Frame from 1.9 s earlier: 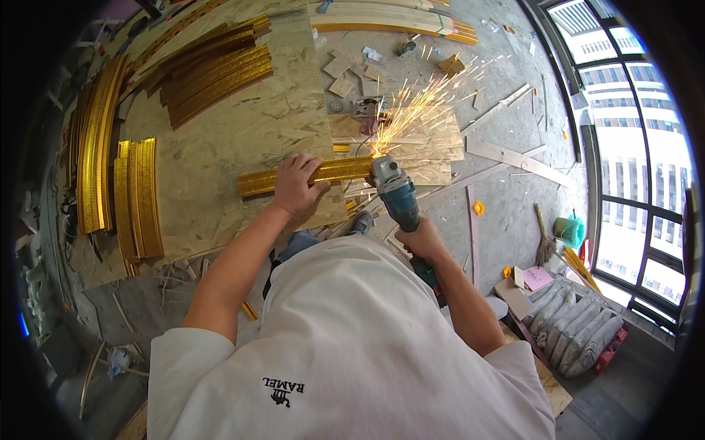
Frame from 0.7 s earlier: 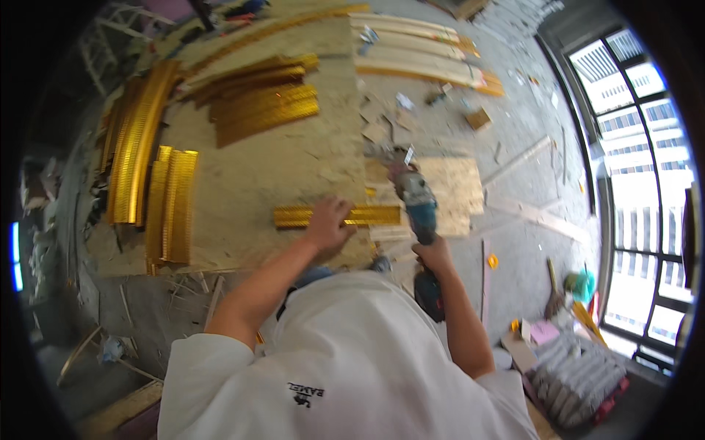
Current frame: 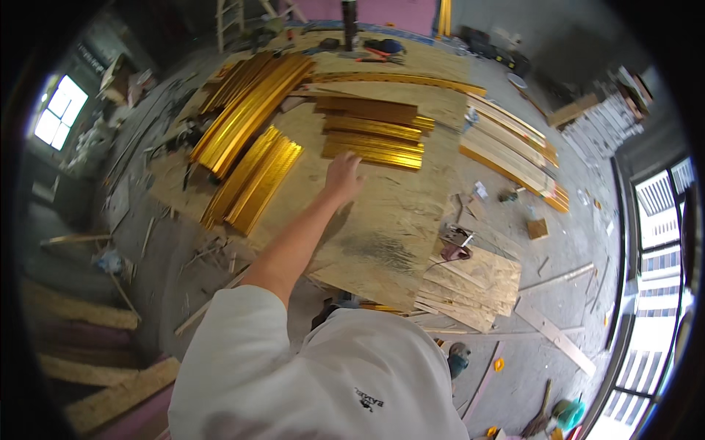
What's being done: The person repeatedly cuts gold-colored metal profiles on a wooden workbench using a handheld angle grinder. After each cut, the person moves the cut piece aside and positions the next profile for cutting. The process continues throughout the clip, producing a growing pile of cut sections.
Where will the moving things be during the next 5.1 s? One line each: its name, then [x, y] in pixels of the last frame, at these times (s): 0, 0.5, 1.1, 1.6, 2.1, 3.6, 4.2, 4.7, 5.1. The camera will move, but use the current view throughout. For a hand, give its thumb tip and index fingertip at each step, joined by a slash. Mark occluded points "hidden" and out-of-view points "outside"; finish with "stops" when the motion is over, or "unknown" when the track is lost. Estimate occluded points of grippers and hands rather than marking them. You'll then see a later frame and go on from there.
teal cordless angle grinder: [456, 361] [458, 370] [457, 364] [455, 366] [457, 358] [462, 314] [460, 317] stops
short gold metal profile: [258, 184] [258, 184] [258, 184] [269, 177] [400, 247] [399, 258] stops
short gold metal profile: [268, 188] [272, 185] [284, 198] stops
left hand: [362, 177]/[357, 156] [270, 209]/[258, 190] [286, 214]/[262, 192] [269, 183]/[263, 180] [395, 241]/[396, 228] [413, 275]/[418, 255] stops
right hand: [440, 372]/[441, 375] [443, 359]/[444, 362] [443, 362]/[443, 365] [440, 365]/[440, 369] [438, 370]/[438, 373] [447, 335]/[452, 338] stops

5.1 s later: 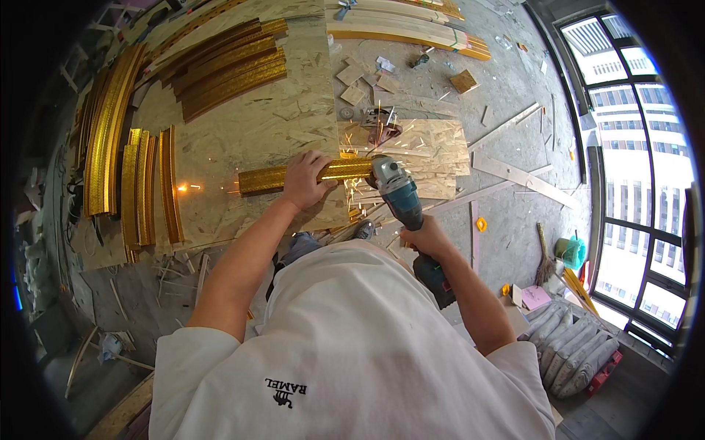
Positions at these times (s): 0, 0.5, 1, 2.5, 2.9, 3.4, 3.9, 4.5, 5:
teal cordless angle grinder: [403, 203] [401, 206] [399, 204] [438, 230] [431, 222] [417, 206] stops
short gold metal profile: [308, 174] [309, 174] [307, 174] [280, 160] [308, 172] [316, 179] stops
left hand: [335, 184]/[331, 158] [336, 184]/[330, 160] [337, 183]/[331, 159] [278, 167]/[280, 145] [319, 182]/[319, 157] [338, 189]/[329, 165] stops
right hand: [404, 234]/[407, 232] [401, 236]/[402, 232] [398, 235]/[401, 231] [424, 250]/[427, 252] [418, 244]/[421, 245] [409, 234]/[414, 236] stops

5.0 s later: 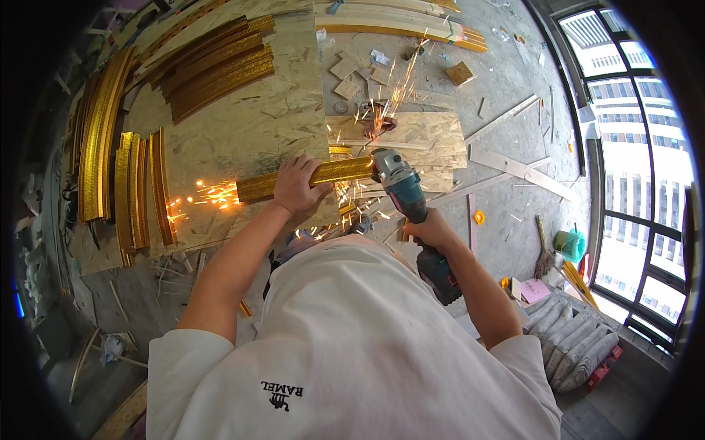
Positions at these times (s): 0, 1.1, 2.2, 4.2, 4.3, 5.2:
teal cordless angle grinder: [409, 198] [402, 203] [399, 191] [422, 259] [421, 260] [413, 207]
short gold metal profile: [306, 178] [306, 178] [304, 177] [229, 87] stops
short gold metal profile: [160, 187] [160, 187] [160, 187] [302, 178] [301, 175] [301, 183]
left hand: [332, 187]/[319, 163] [331, 186]/[319, 162] [331, 187]/[321, 162] [274, 186]/[271, 177] [274, 180]/[270, 168] [329, 185]/[323, 160]
right hand: [405, 228]/[411, 229] [401, 234]/[405, 233] [394, 220]/[401, 219] [407, 278]/[409, 280] [406, 278]/[408, 280] [402, 234]/[407, 236]

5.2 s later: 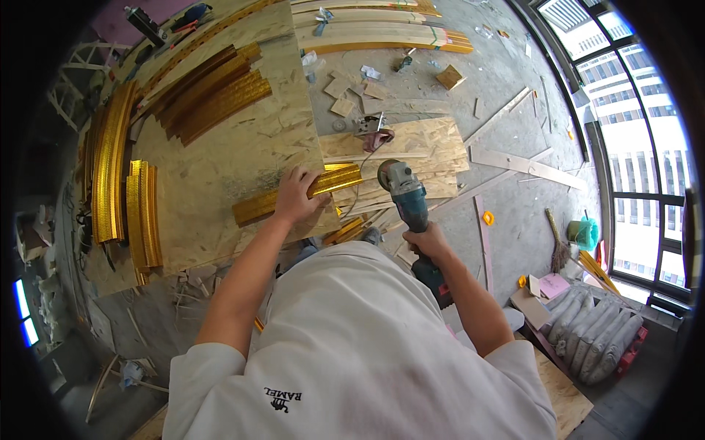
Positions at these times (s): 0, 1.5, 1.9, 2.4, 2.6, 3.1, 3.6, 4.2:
teal cordless angle grinder: [412, 208] [405, 204] [406, 205] [404, 208] [402, 209] [399, 211] [398, 209] [394, 199]
right hand: [404, 236]/[410, 238] [406, 234]/[412, 233] [406, 235]/[412, 235] [405, 238]/[410, 237] [404, 239]/[408, 236] [402, 241]/[406, 237] [400, 238]/[404, 235] [393, 228]/[398, 226]

